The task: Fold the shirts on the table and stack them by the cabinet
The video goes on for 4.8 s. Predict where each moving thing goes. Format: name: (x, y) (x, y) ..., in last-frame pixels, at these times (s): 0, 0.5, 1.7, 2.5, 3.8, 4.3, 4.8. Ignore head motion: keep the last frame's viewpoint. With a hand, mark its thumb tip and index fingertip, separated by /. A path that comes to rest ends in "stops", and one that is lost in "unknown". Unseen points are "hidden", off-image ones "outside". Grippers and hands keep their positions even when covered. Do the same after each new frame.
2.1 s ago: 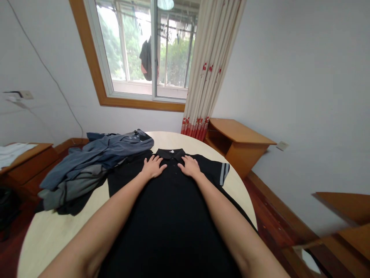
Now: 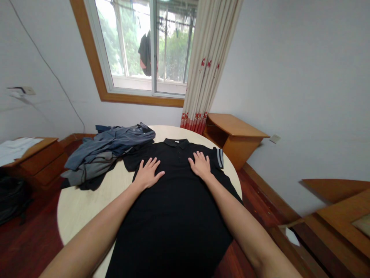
left hand: (164, 171)/(160, 161) (163, 174)/(162, 167) (170, 150)/(166, 145) (137, 151)/(135, 152) (156, 165)/(156, 159) (160, 172)/(158, 163) (163, 174)/(159, 165)
right hand: (191, 158)/(195, 153) (195, 164)/(194, 160) (190, 149)/(192, 146) (178, 154)/(179, 151) (182, 158)/(181, 158) (184, 163)/(184, 159) (155, 152)/(156, 148)

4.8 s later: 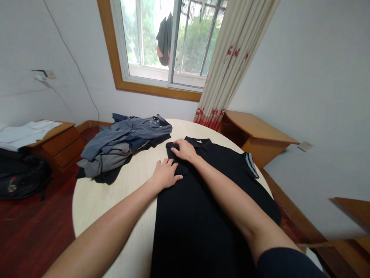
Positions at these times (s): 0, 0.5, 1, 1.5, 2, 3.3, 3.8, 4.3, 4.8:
black polo shirt with striped cuff: (197, 199) (194, 193) (194, 192) (194, 186) (194, 186) (198, 197) (202, 199) (200, 198) (200, 196)
right hand: (173, 149)/(174, 145) (169, 140)/(170, 142) (167, 142)/(166, 140) (166, 151)/(163, 145) (167, 143)/(166, 137) (240, 159)/(246, 158) (231, 156)/(234, 151) (223, 159)/(225, 154) (219, 166)/(220, 161)

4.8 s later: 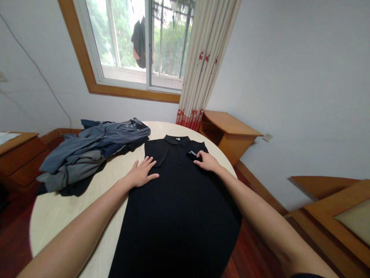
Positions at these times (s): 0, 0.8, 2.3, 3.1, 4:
black polo shirt with striped cuff: (176, 193) (175, 190) (180, 181) (181, 170) (187, 186)
left hand: (158, 175)/(156, 162) (159, 174)/(157, 163) (161, 146)/(154, 140) (172, 142)/(170, 136) (160, 196)/(158, 180)
right hand: (195, 162)/(196, 158) (203, 147)/(203, 144) (196, 148)/(198, 144) (188, 140)/(188, 137) (209, 176)/(209, 168)

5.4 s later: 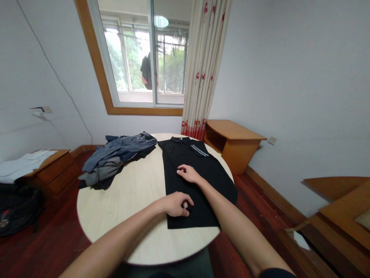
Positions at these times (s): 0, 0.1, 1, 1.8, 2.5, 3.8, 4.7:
black polo shirt with striped cuff: (192, 178) (192, 178) (191, 165) (191, 174) (184, 171) (182, 167) (180, 165)
left hand: (187, 217)/(193, 208) (185, 202)/(187, 199) unknown
right hand: (178, 172)/(177, 169) (176, 175)/(175, 169) (177, 175)/(174, 175) (179, 175)/(177, 176) (173, 177)/(170, 176) (176, 188)/(173, 189) (179, 188)/(171, 192)

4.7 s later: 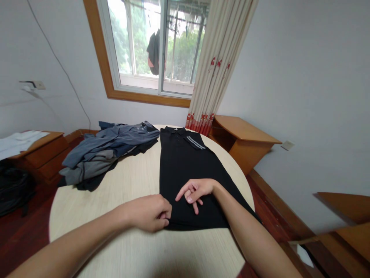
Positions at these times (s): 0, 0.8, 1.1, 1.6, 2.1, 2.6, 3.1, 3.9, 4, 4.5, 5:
black polo shirt with striped cuff: (190, 170) (190, 169) (190, 169) (190, 169) (190, 169) (190, 169) (193, 172) (179, 181) (179, 181) (181, 179) (180, 176)
left hand: (163, 223)/(163, 225) (172, 194)/(174, 179) (172, 152)/(169, 146) (174, 147)/(169, 141) (178, 157)/(173, 150) (199, 231)/(200, 204) (184, 200)/(189, 188) (186, 216)/(195, 195) (187, 217)/(197, 196) (195, 223)/(196, 219) (198, 229)/(198, 226)
right hand: (188, 203)/(175, 203) (179, 177)/(179, 177) (179, 179)/(177, 179) (180, 179)/(178, 178) (184, 170)/(182, 170) (188, 166)/(186, 166) (225, 185)/(231, 179) (202, 221)/(197, 212) (202, 222)/(197, 214) (200, 148)/(200, 147) (198, 139)/(197, 138)

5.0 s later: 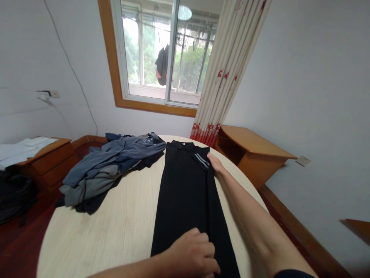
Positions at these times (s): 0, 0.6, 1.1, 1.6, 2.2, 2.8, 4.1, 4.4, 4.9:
black polo shirt with striped cuff: (187, 195) (187, 195) (186, 190) (186, 190) (186, 190) (186, 190) (194, 221) (187, 193) (186, 196)
left hand: (213, 277)/(213, 271) (212, 277)/(201, 274) (202, 245)/(206, 239) (201, 247)/(203, 219) (187, 223)/(192, 207) (162, 192)/(169, 190) (164, 243)/(167, 251) (172, 180)/(165, 183) (165, 217)/(158, 208)
right hand: (207, 153)/(205, 151) (189, 157)/(190, 153) (187, 154)/(190, 149) (196, 142)/(194, 143) (197, 196)/(194, 180) (216, 247)/(202, 224) (255, 277)/(243, 276) (214, 184)/(216, 188) (220, 224)/(222, 222)

